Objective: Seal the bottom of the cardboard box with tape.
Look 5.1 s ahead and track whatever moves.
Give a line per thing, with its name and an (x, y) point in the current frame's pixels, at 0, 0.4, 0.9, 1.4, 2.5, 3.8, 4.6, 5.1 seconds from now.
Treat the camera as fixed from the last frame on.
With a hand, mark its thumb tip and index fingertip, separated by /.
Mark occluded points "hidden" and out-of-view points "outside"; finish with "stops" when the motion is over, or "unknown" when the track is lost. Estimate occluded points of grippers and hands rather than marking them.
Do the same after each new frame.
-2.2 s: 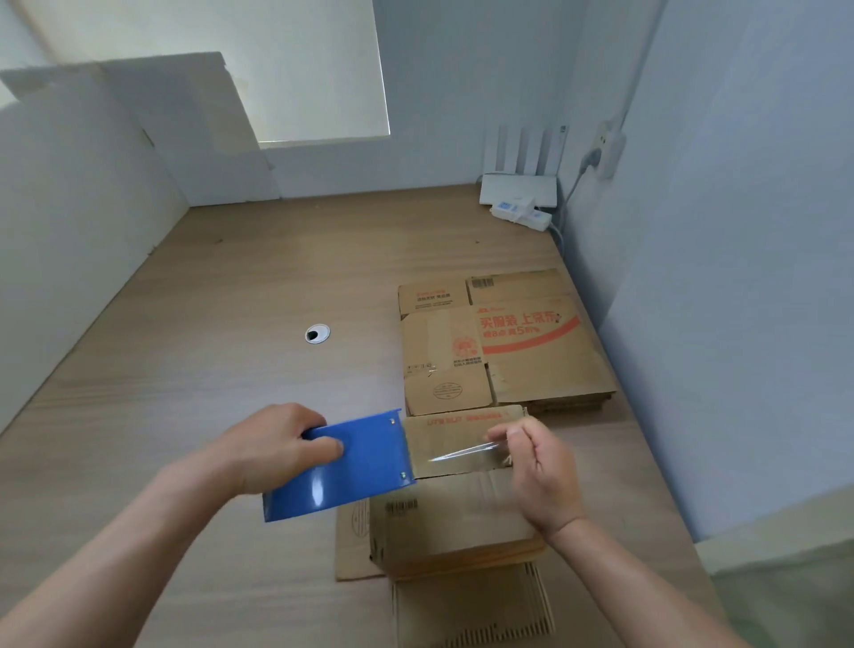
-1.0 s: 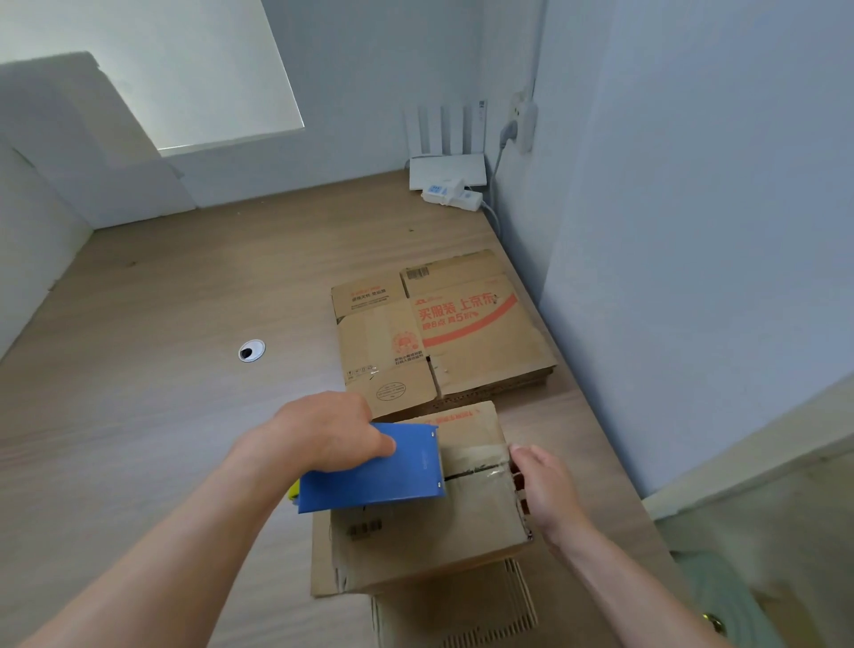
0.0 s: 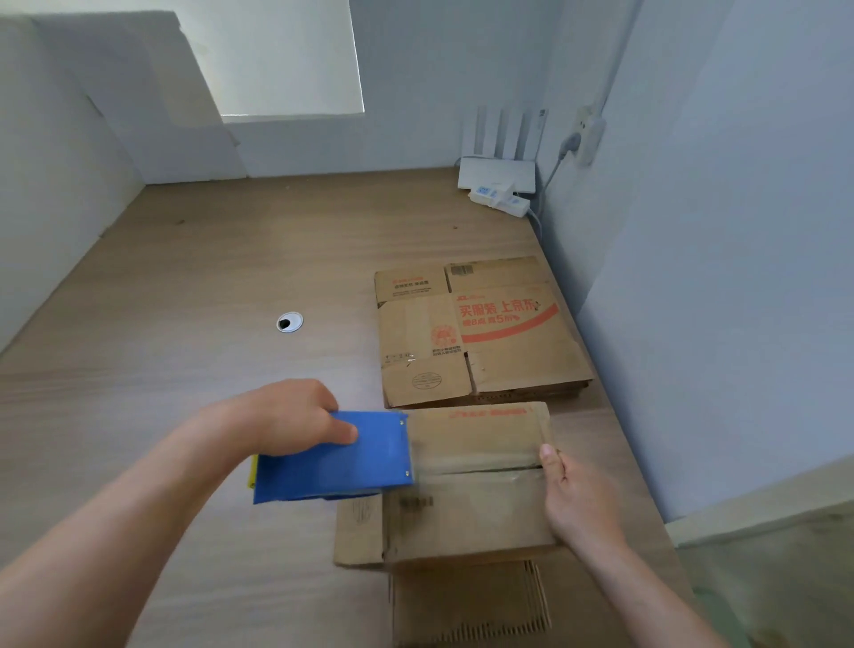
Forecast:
blue tape dispenser: (331, 458) (252, 504) (273, 513) (312, 502) (269, 485) (218, 537) stops
small brown cardboard box: (467, 492) (451, 498) (454, 500) (453, 501) (443, 500) (468, 509) (454, 526) (412, 575)
left hand: (356, 432)/(316, 435) (271, 473)/(238, 489) (290, 483)/(262, 497) (321, 454)/(299, 462) (254, 465)/(233, 497) (397, 454)/(395, 460) (429, 413)/(393, 401) (412, 512)/(355, 443)
right hand: (545, 443)/(530, 475) (525, 443)/(514, 471) (524, 445)/(515, 475) (524, 445)/(519, 481) (514, 459)/(576, 464) (435, 399)/(434, 369) (484, 549)/(512, 477) (446, 567)/(458, 546)

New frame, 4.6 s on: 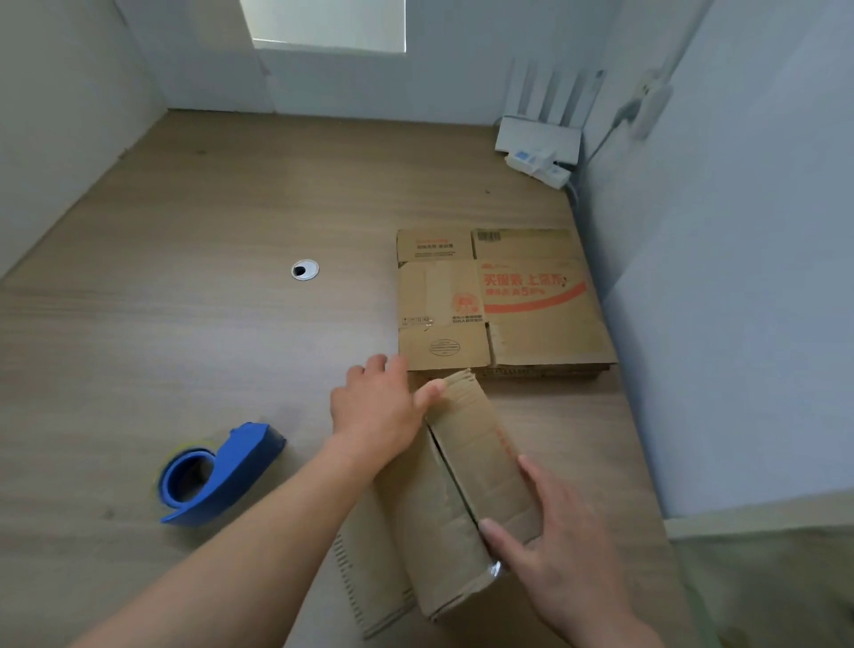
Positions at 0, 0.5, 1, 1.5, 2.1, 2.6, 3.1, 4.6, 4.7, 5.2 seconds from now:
blue tape dispenser: (220, 473) (220, 473) (220, 473) (223, 450) (257, 403) (270, 382) (277, 386) (295, 400) (321, 403) (223, 459)
small brown cardboard box: (454, 494) (406, 536) (419, 501) stops
left hand: (442, 378)/(404, 362) (413, 475)/(362, 399) (385, 421)/(325, 360) (228, 482)/(215, 465) (220, 459)/(227, 425) (255, 387)/(228, 381) (291, 365)/(246, 381) (308, 371)/(262, 372) (320, 376)/(285, 375) (231, 495)/(209, 500)
right hand: (483, 521)/(519, 454) (444, 535)/(455, 515) (470, 489)/(479, 463) (397, 464)/(394, 419) (342, 417)/(339, 374) (486, 362)/(482, 377) (490, 392)/(483, 408) (402, 447)/(425, 377) stops

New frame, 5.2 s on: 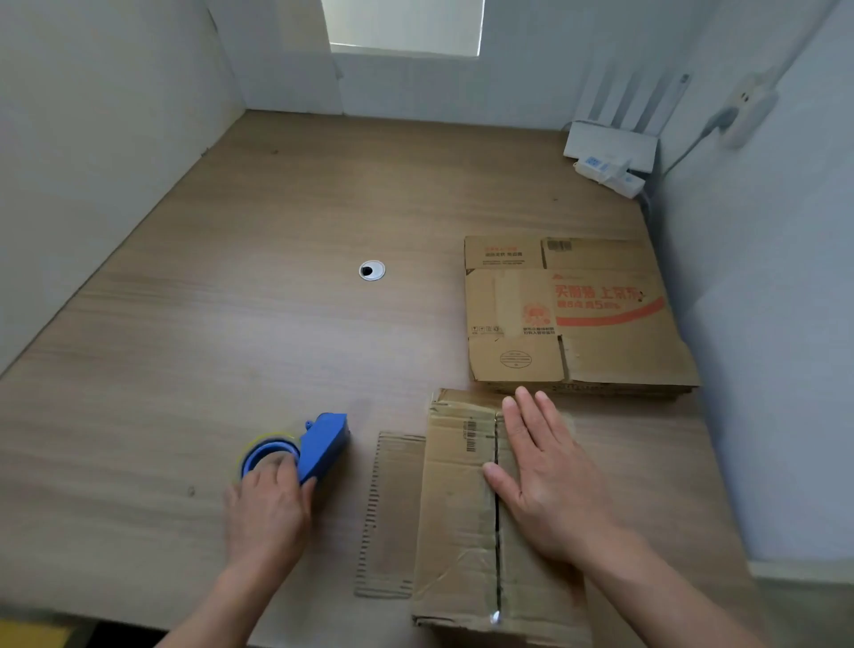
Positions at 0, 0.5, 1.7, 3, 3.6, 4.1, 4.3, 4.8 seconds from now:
blue tape dispenser: (299, 452) (293, 468) (293, 468) (293, 468) (305, 458) (303, 439) (336, 413) (389, 403)
small brown cardboard box: (491, 514) (493, 518) (481, 536) (506, 533) (473, 530) (477, 534) (490, 542) (490, 542)
left hand: (307, 488)/(284, 490) (477, 433)/(468, 397) (459, 404)/(470, 422) (450, 501)/(407, 434) (334, 489)/(294, 456) (297, 470)/(288, 458) (311, 448)/(305, 436) (341, 435)/(353, 417)
right hand: (488, 459)/(512, 391) (490, 462)/(510, 391) (550, 422)/(521, 434) (571, 559)/(601, 509) (469, 569)/(465, 486) (471, 539)/(473, 480) (486, 453)/(486, 410) (462, 406)/(462, 363)

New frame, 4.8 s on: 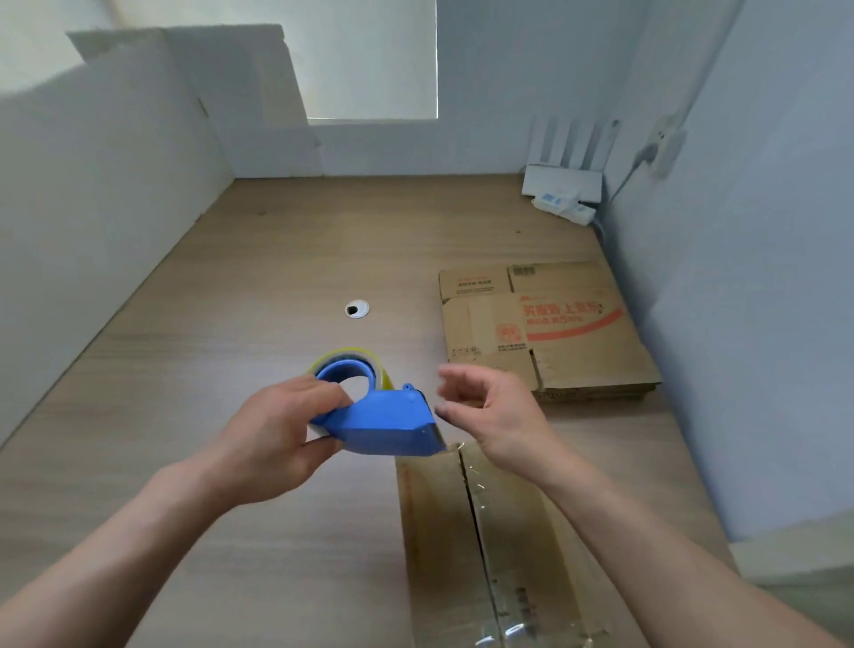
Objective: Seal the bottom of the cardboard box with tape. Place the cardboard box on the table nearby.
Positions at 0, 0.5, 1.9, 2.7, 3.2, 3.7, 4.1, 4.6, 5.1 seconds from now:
blue tape dispenser: (374, 412) (334, 434) (299, 472) (297, 494) (284, 507) stops
small brown cardboard box: (486, 545) (486, 545) (485, 545) (490, 549) (488, 554) (487, 557) (481, 561) (480, 557) (479, 501)
left hand: (332, 441)/(342, 422) (330, 425)/(311, 423) (309, 458)/(277, 462) (292, 562)/(285, 529) (431, 457)/(395, 438) (467, 434)/(456, 446) (426, 425)/(426, 469) (391, 420)/(408, 457) (336, 443)/(399, 482)
right hand: (437, 407)/(434, 372) (513, 402)/(519, 418) (472, 477)/(476, 413) (467, 481)/(475, 415) (472, 479)/(477, 419) (473, 458)/(468, 444) (483, 432)/(484, 457) (533, 463)/(516, 480) (637, 476)/(550, 491)

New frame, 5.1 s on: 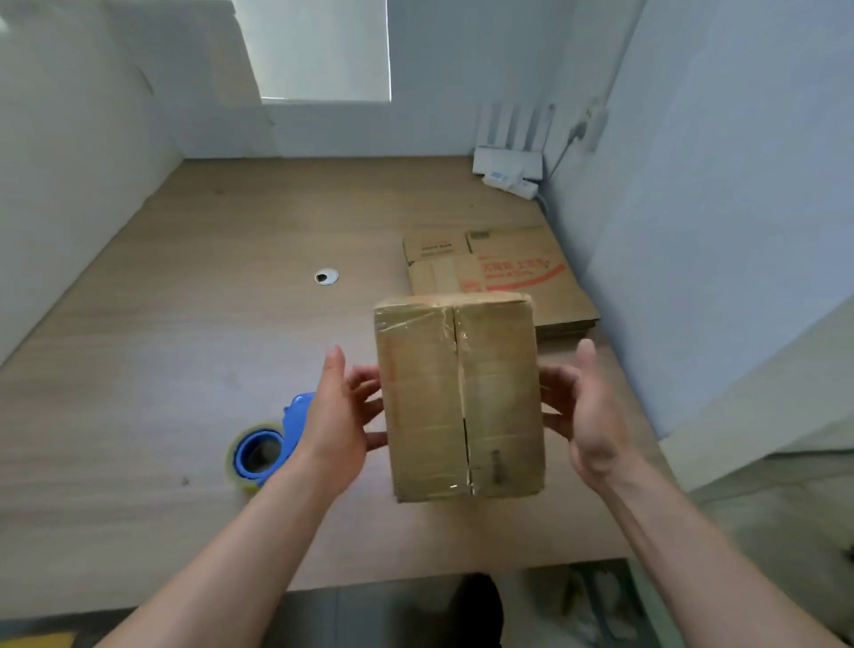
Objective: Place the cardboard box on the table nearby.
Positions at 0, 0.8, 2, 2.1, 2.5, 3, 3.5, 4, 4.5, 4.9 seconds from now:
small brown cardboard box: (459, 398) (463, 432) (443, 430) (425, 437) (308, 524) outside hidden hidden hidden hidden
left hand: (336, 347)/(392, 381) (473, 552)/(392, 433) (390, 529)/(371, 527) (378, 551)/(357, 549) outside unknown
right hand: (581, 347)/(517, 379) (501, 482)/(498, 483) (524, 469)/(520, 471) (516, 454)/(511, 465) (425, 506)/(424, 517) outside unknown

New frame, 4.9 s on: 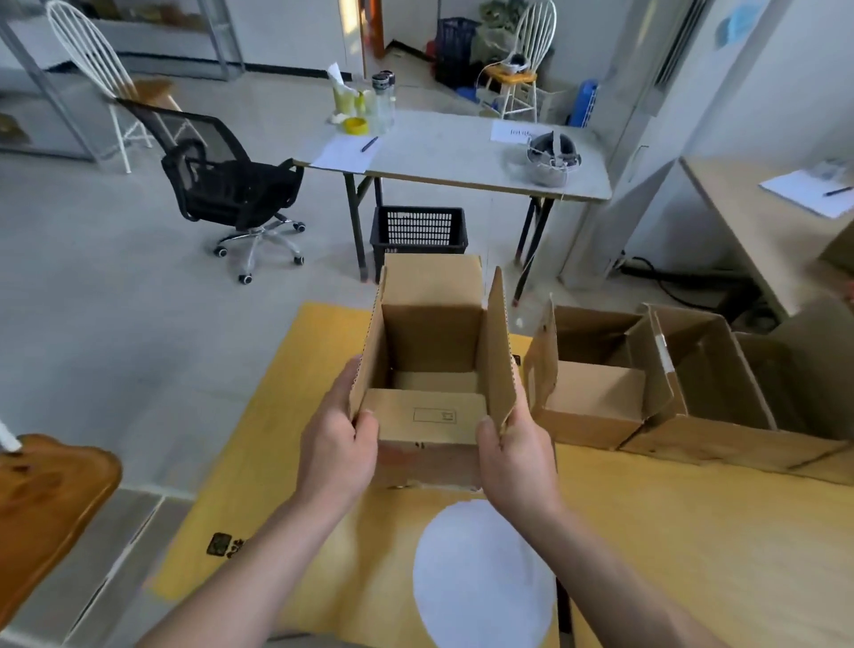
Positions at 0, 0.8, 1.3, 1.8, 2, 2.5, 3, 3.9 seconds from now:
small brown cardboard box: (431, 374) (476, 308) (475, 327) (487, 329) (485, 329) (488, 334) stops
left hand: (362, 409)/(354, 360) (428, 326)/(437, 271) (428, 353)/(453, 304) (432, 364)/(449, 311) (430, 364)/(448, 309) (425, 365)/(447, 303) (422, 381)/(465, 315) (499, 412)/(517, 347)
right hand: (484, 414)/(513, 350) (520, 334)/(531, 276) (506, 381)/(498, 322) (471, 365)/(460, 333) (472, 378)/(474, 345) (502, 379)/(495, 370) (479, 401)/(498, 385) (583, 440)/(601, 387)

